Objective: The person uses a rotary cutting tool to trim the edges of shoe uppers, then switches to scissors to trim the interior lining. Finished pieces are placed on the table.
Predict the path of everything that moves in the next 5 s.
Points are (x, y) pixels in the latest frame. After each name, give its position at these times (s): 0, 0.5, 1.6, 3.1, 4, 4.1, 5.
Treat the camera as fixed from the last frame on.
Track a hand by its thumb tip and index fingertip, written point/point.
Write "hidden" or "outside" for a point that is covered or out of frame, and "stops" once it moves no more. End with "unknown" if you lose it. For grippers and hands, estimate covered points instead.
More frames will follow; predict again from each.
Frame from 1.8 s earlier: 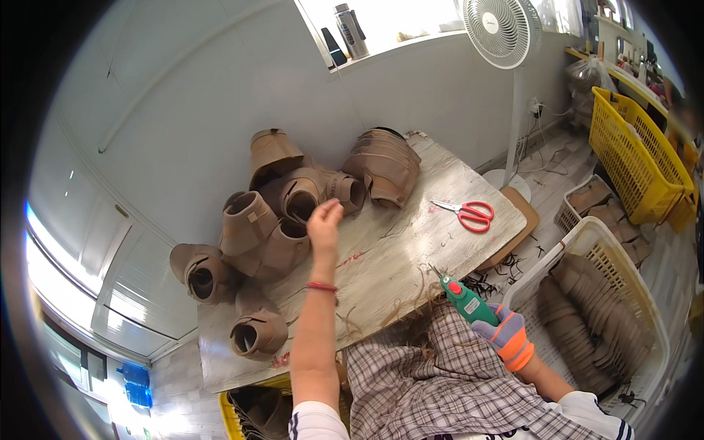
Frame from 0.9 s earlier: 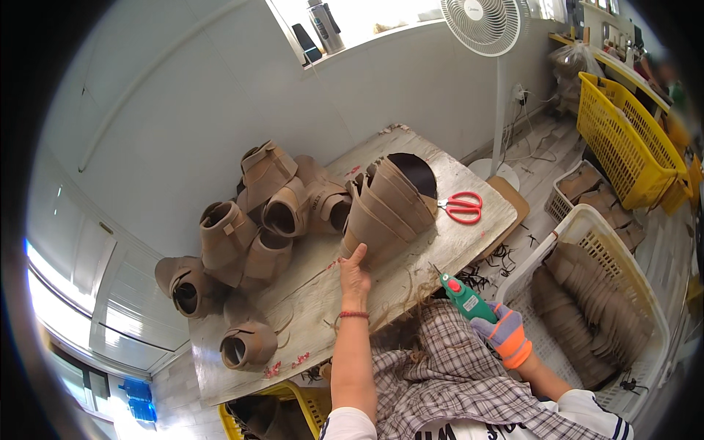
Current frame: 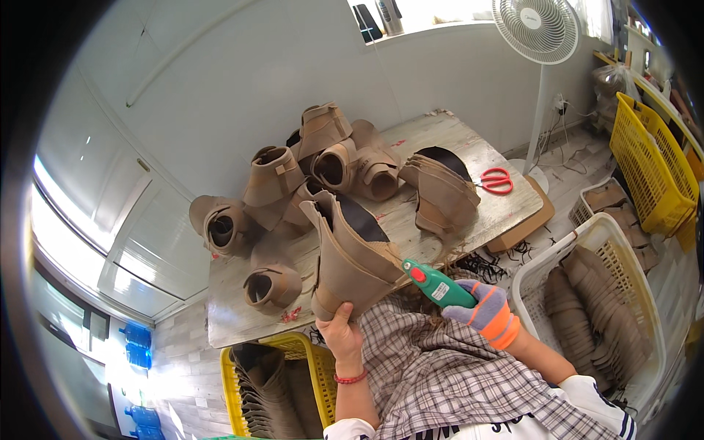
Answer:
green electric cutting tool: (438, 286) (437, 274) (442, 303) (447, 298) (423, 309) (420, 307) (454, 280)
small stack of brown shoe uppers: (350, 258) (353, 258) (322, 287) (317, 287) (324, 286) (321, 286) (204, 144)
left hand: (348, 303)/(334, 287) (379, 312)/(372, 305) (265, 289)/(280, 277) (259, 292)/(271, 279) (270, 296)/(282, 277) (270, 300)/(281, 280) (214, 147)/(215, 158)
right hand: (443, 313)/(449, 289) (441, 297)/(450, 281) (449, 331)/(458, 300) (453, 327)/(463, 291) (431, 341)/(435, 302) (428, 340)/(432, 303) (458, 307)/(463, 283)

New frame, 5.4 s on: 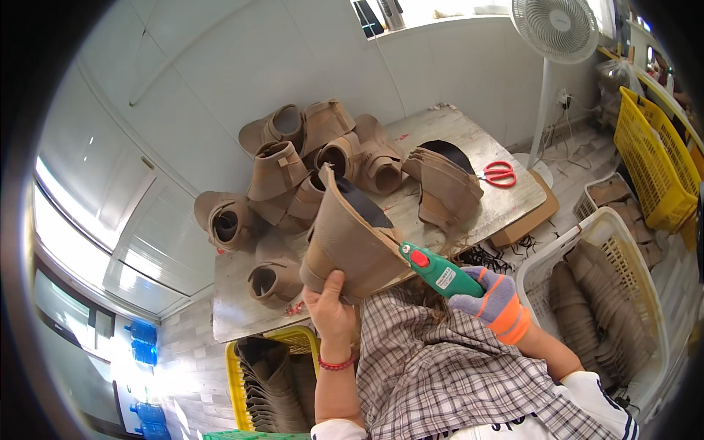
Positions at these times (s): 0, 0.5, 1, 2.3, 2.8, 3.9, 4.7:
green electric cutting tool: (442, 274) (448, 263) (465, 265) (426, 306) (437, 311) (470, 282) (502, 270)
brown shoe upper: (348, 242) (366, 242) (348, 274) (340, 268) (345, 268) (278, 185) (259, 139)
left hand: (334, 274)/(325, 251) (391, 302)/(390, 292) (300, 278)/(313, 260) (288, 278)/(303, 260) (286, 278)/(299, 260) (300, 238)/(289, 222) (447, 211)/(436, 202)
right hand: (447, 302)/(455, 273) (457, 289)/(459, 274) (470, 289)/(475, 272) (435, 336)/(437, 299) (451, 339)/(453, 299) (473, 305)/(478, 286) (502, 288)/(505, 280)

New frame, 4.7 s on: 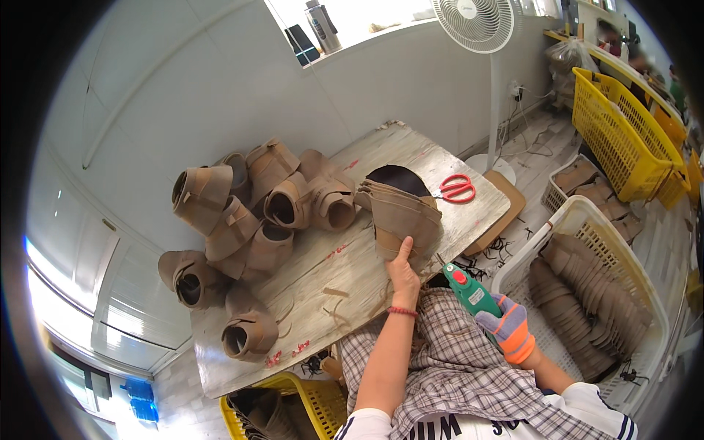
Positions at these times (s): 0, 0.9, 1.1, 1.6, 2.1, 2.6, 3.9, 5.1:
green electric cutting tool: (473, 294) (430, 317) (428, 312) (423, 290) (440, 306) (441, 276) (412, 346) (418, 308)
brown shoe upper: (403, 229) (348, 325) (348, 321) (345, 315) (347, 314) (345, 354) (283, 358) (335, 342)
small stack of brown shoe uppers: (400, 207) (361, 287) (361, 282) (363, 268) (365, 265) (374, 314) (317, 315) (344, 285)
brown shoe upper: (398, 187) (359, 272) (353, 268) (348, 260) (350, 258) (383, 306) (341, 313) (359, 264)
left hand: (407, 239)/(395, 230) (359, 345)/(343, 324) (371, 346)/(362, 333) (372, 355)/(372, 342) (375, 353)/(372, 344) (339, 359)/(332, 336) (253, 326)/(269, 316) (307, 338)/(302, 312)
right hand: (476, 313)/(478, 303) (436, 344)/(443, 317) (433, 339)/(440, 315) (429, 312)/(438, 301) (443, 330)/(455, 312) (447, 300)/(455, 285) (430, 371)/(433, 331) (429, 334)/(431, 311)

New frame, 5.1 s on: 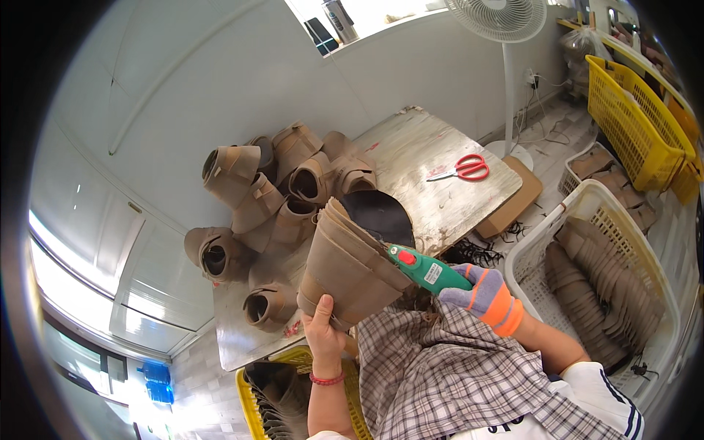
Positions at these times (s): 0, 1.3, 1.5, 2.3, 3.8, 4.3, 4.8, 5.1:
green electric cutting tool: (429, 272) (490, 235) (482, 235) (434, 286) (403, 286) (413, 263) (488, 224) (483, 233)
brown shoe upper: (348, 275) (397, 194) (366, 202) (312, 296) (327, 283) (338, 275) (373, 206) (360, 208)
small stack of brown shoe uppers: (361, 247) (406, 177) (378, 180) (334, 273) (323, 249) (335, 226) (389, 174) (393, 191)
brown shoe upper: (374, 222) (420, 165) (421, 183) stops
left hand: (325, 296)/(322, 274) (400, 219)/(393, 212) (362, 215)/(359, 209) (265, 296)/(279, 286) (337, 325)/(329, 313) (358, 337)/(359, 330) (378, 255)/(373, 242) (367, 236)/(364, 229)
right hand: (438, 295)/(442, 276) (491, 254)/(496, 250) (484, 255)/(491, 249) (445, 313)/(450, 280) (411, 312)/(419, 287) (421, 285)/(428, 272) (489, 244)/(492, 243) (483, 253)/(489, 249)

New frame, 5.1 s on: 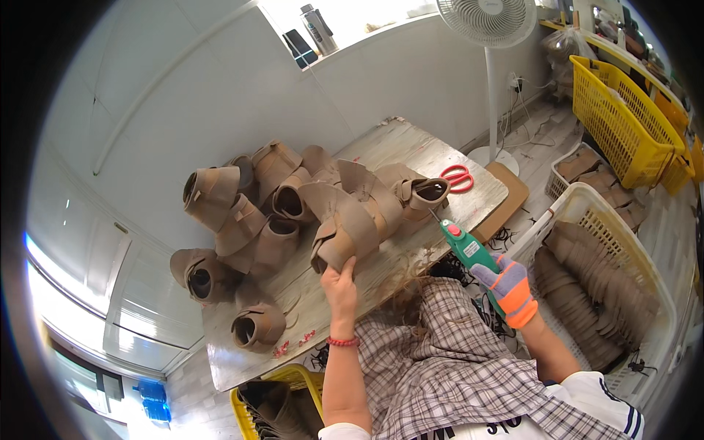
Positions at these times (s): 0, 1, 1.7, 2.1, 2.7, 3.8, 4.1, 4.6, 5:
green electric cutting tool: (470, 250) (405, 323) (375, 338) (364, 329) (366, 307) (481, 191) (479, 179) (450, 160) (449, 178)
red-handled scissors: (455, 180) (455, 180) (455, 180) (455, 180) (455, 180) (455, 180) (442, 184) (422, 191) (407, 195)
brown shoe upper: (342, 229) (309, 323) (296, 317) (292, 310) (306, 298) (314, 285) stops
left hand: (351, 257)/(347, 250) (265, 331)/(275, 318) (261, 340)/(263, 322) (298, 347)/(279, 331) (342, 345)/(340, 337) (324, 315)/(318, 316) (325, 318)/(318, 320) (321, 318)/(314, 322) (320, 321)/(313, 327)
right hand: (470, 270)/(476, 265) (430, 342)/(430, 303) (400, 360)/(399, 321) (386, 351)/(388, 319) (388, 324)/(396, 303) (475, 192)/(489, 200) (470, 184)/(485, 192) (436, 185)/(434, 177) (412, 208)/(405, 195)

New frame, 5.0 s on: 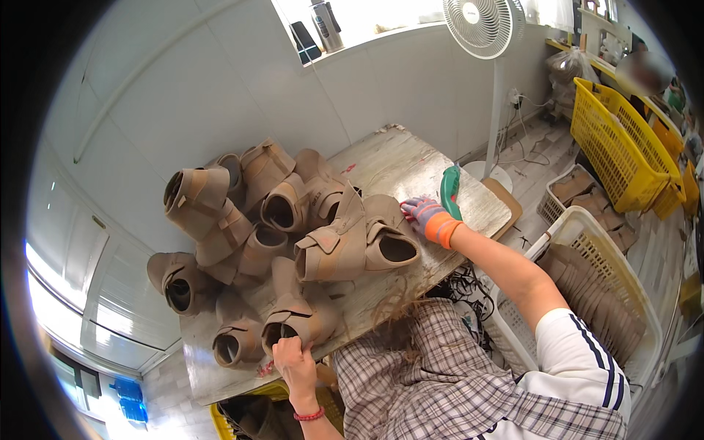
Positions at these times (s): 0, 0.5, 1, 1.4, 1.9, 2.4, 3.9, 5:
red-handled scissors: (407, 214) (410, 221) (435, 205) (456, 192) (494, 290) (454, 343) (375, 390) (382, 411)
brown shoe upper: (299, 309) (319, 344) (390, 357) (358, 280) (377, 399) (345, 402) (372, 400) (361, 404)
brown shoe upper: (388, 236) (388, 236) (426, 252) (389, 185) stops
left hand: (309, 345)/(302, 352) (335, 362)/(326, 363) (379, 374)/(375, 365) (361, 309)/(347, 312) (352, 435)/(352, 435) (281, 418)/(285, 398) (336, 403)/(336, 388) (332, 419)/(330, 405)
right hand: (407, 225)/(400, 211) (420, 232)/(426, 224) (447, 235)/(453, 235) (449, 194)/(451, 197) (490, 292)/(494, 275) (467, 336)/(468, 307) (416, 374)/(413, 360) (416, 402)/(411, 388)

